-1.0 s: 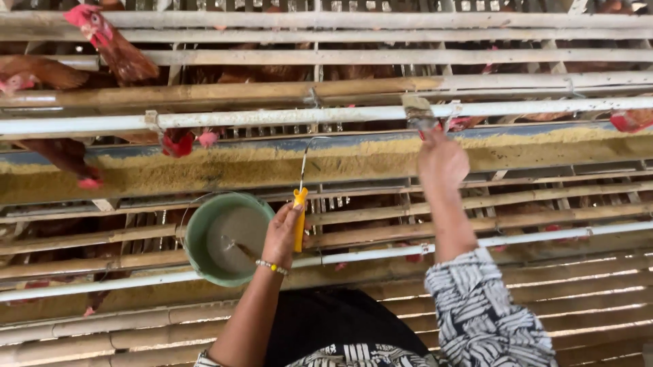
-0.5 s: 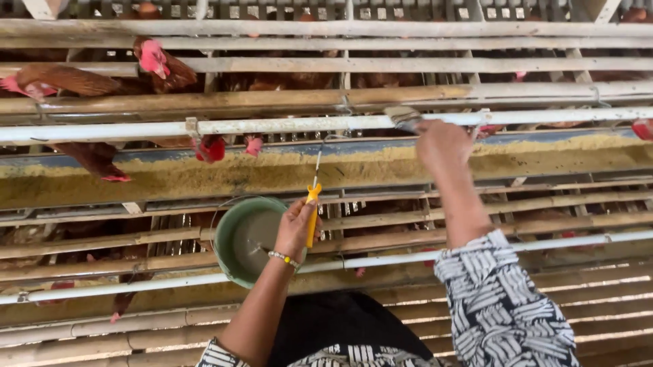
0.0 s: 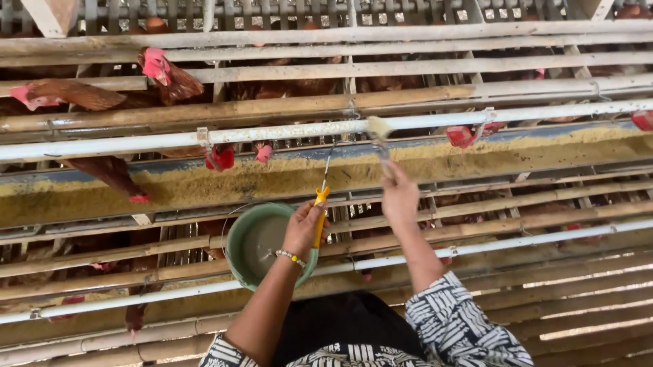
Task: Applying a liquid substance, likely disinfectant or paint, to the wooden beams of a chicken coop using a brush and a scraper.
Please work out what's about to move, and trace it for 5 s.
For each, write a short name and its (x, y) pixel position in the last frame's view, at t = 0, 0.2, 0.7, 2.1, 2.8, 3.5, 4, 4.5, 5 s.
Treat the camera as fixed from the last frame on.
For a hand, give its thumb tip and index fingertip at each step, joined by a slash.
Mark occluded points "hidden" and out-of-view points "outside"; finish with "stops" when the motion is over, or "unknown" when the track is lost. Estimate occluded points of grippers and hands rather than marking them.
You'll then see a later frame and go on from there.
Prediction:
paintbrush with pale bristles: (384, 149) (406, 149) (349, 146) (229, 157) (307, 148) (369, 137) (398, 130) (411, 146) (477, 133)
yellow-handled metal scraper tool: (321, 196) (315, 196) (301, 204) (235, 211) (273, 205) (310, 188) (330, 186) (359, 183) (403, 175)
left hand: (323, 204)/(324, 206) (316, 203)/(319, 205) (301, 209)/(305, 210) (234, 222)/(242, 220) (273, 214)/(277, 213) (309, 197)/(312, 198) (330, 193)/(332, 197) (362, 191)/(358, 193) (405, 184)/(398, 186)
right hand: (387, 179)/(385, 161) (401, 176)/(405, 158) (355, 165)/(352, 160) (262, 186)/(243, 165) (332, 176)/(316, 156) (380, 167)/(362, 148) (422, 151)/(404, 144) (435, 171)/(420, 153) (480, 160)/(480, 146)

